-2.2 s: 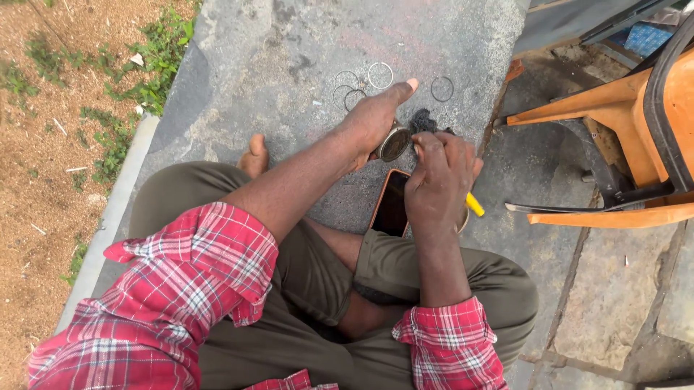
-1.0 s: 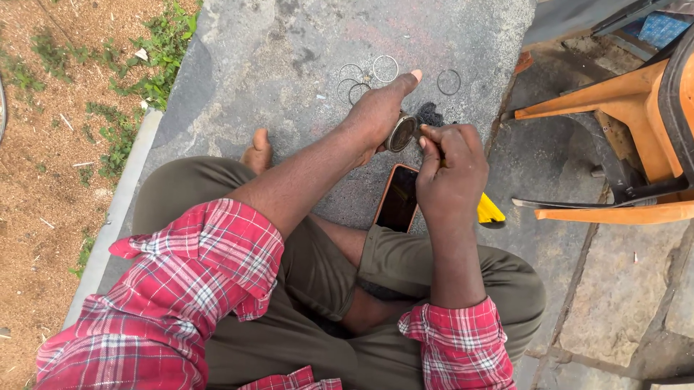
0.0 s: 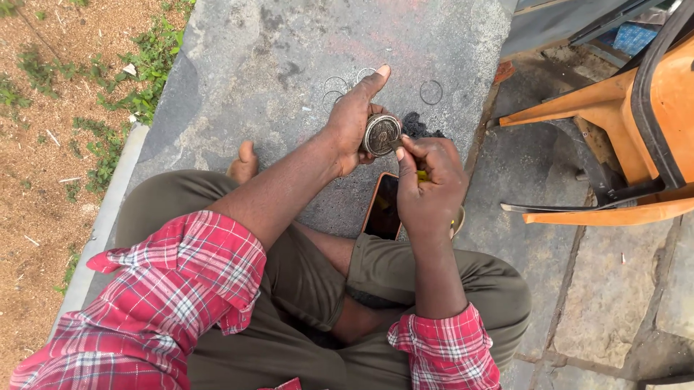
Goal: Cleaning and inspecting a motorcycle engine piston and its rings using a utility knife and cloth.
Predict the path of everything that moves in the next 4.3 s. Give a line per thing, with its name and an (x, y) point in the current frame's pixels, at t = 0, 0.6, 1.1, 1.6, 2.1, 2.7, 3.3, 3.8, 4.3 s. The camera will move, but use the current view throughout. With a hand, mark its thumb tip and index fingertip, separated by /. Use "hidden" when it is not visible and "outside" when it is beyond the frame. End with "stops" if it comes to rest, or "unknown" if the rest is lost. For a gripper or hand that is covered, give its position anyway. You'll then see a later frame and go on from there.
yellow utility knife: (424, 175) (407, 185) (418, 185) (411, 185) (418, 177) (418, 174) (404, 165) stops
right hand: (397, 154)/(400, 149) (389, 161)/(390, 156) (397, 159)/(400, 154) (392, 161)/(395, 156) (398, 154)/(404, 151) (397, 151)/(403, 148) (408, 136)/(411, 134) stops

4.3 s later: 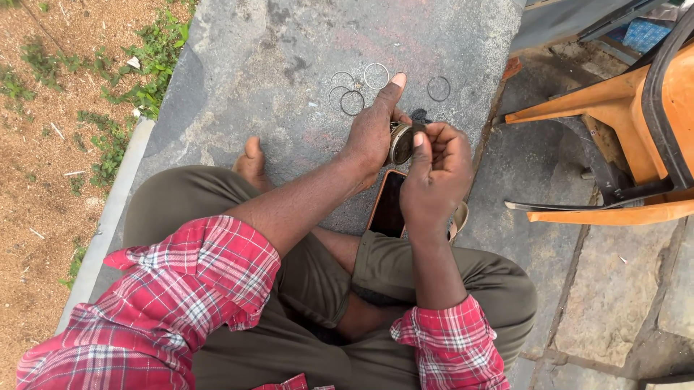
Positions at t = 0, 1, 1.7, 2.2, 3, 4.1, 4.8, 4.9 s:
metal engine piston: (400, 142) (396, 135) (393, 127) (399, 132) (398, 142) (398, 138) stops
yellow utility knife: (415, 169) (427, 170) (423, 173) (408, 182) (421, 176) (408, 203) stops
left hand: (394, 84)/(408, 123) (384, 78)/(402, 118) (382, 72)/(400, 106) (387, 76)/(403, 113) (390, 116)/(414, 119) (392, 118)/(415, 124) stops
right hand: (415, 139)/(420, 136) (411, 146)/(416, 145) (404, 150)/(410, 147) (418, 140)/(422, 136) (411, 140)/(416, 135) (412, 145)/(417, 138) stops

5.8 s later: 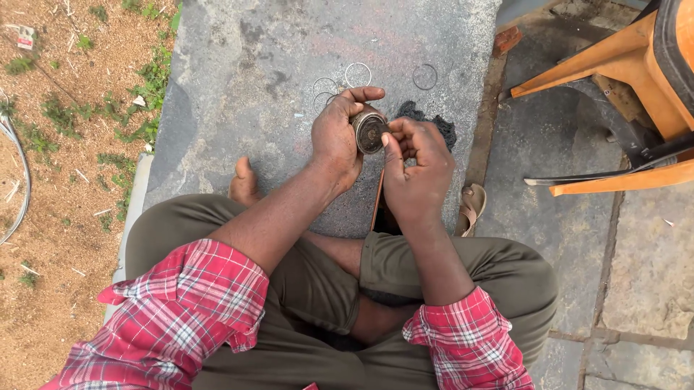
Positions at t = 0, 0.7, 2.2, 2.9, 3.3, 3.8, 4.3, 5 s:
metal engine piston: (370, 130) (368, 133) (365, 140) (360, 142) (361, 140) (358, 139) (363, 131) (369, 142)
yellow utility knife: (406, 165) (403, 161) (429, 172) (430, 174) (430, 167) (422, 176) (397, 174) (385, 184)
left hand: (354, 106)/(375, 94) (359, 112)/(378, 105) (356, 110)/(376, 109) (354, 108)/(370, 107) (352, 109)/(368, 110) (355, 110)/(371, 109) (352, 108)/(370, 97) (361, 120)/(380, 110)

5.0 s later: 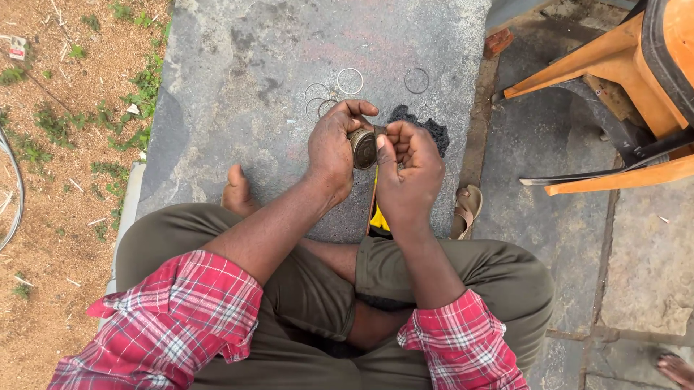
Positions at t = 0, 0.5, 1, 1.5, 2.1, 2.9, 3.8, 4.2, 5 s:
metal engine piston: (363, 146) (362, 146) (357, 141) (358, 139) (355, 140) (354, 144) (353, 150) (354, 153) (372, 133)
yellow utility knife: (380, 188) (382, 188) (386, 191) (390, 169) (385, 174) (411, 161) (411, 145) (413, 146) (386, 189)
left hand: (355, 125)/(373, 114) (353, 123)/(370, 110) (342, 119)/(358, 104) (341, 116)/(361, 104) (323, 87)/(361, 108) (325, 85)/(362, 109) (336, 87)/(369, 124) (349, 96)/(373, 127) (367, 98)/(383, 126)
right hand: (374, 144)/(380, 136) (373, 141)/(381, 133) (370, 152)/(377, 144) (368, 146)/(373, 137) (366, 147)/(369, 139) (366, 152)/(367, 143) (370, 159)/(362, 152) (367, 158)/(360, 158) (384, 141)/(390, 132)

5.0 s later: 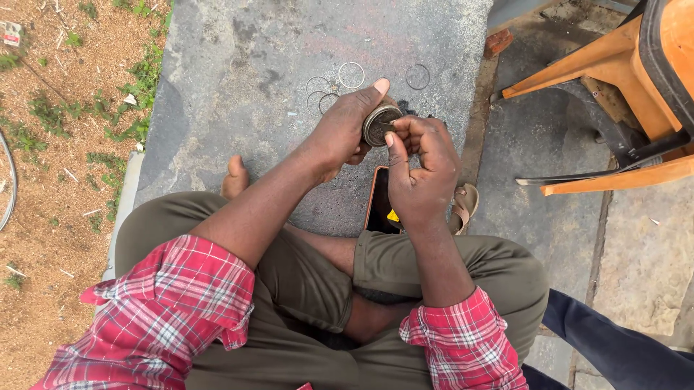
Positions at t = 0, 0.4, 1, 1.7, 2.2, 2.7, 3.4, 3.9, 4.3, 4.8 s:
metal engine piston: (381, 125) (378, 130) (376, 130) (364, 132) stops
yellow utility knife: (394, 180) (398, 167) (382, 187) (402, 159) (391, 168) (410, 166) (415, 155) (390, 181) (379, 195) (384, 187)
left hand: (376, 89)/(391, 118) (368, 100)/(391, 120) (371, 110)/(387, 124) (360, 103)/(376, 121) (352, 98)/(376, 119) (353, 102)/(371, 122) stops
right hand: (392, 132)/(399, 123) (385, 134)/(392, 125) (385, 135)/(391, 124) (385, 130)/(391, 118) (377, 138)/(382, 126) (379, 136)/(382, 126) (383, 133)/(384, 125) (379, 136)/(383, 127) stops

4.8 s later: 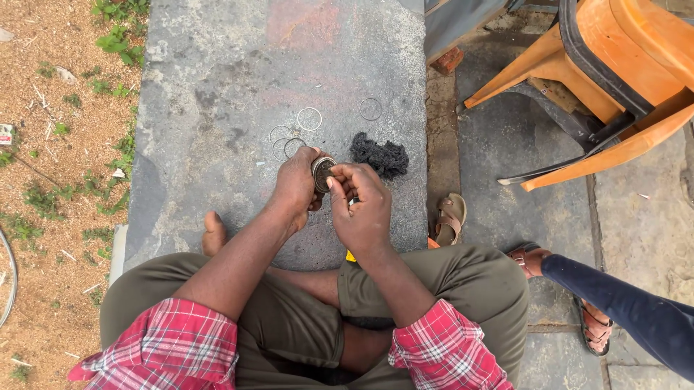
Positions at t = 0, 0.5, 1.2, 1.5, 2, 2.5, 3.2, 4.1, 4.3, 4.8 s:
yellow utility knife: (348, 221) (351, 205) (349, 204) (355, 203) (369, 199) (371, 204) (359, 206) (352, 200) (357, 197) (355, 193)
left hand: (313, 152)/(330, 165) (312, 151)/(330, 165) (312, 150)/(329, 164) (311, 151)/(330, 166) (309, 150)/(332, 153) (303, 155)/(326, 146) (309, 140)/(324, 146) (321, 149)/(334, 150) stops
right hand: (332, 179)/(335, 168) (333, 180)/(334, 171) (332, 180)/(333, 169) (336, 179)/(337, 171) (347, 178)/(348, 169) (344, 180)/(345, 170) (337, 183)/(339, 174) (334, 178)/(339, 176) stops

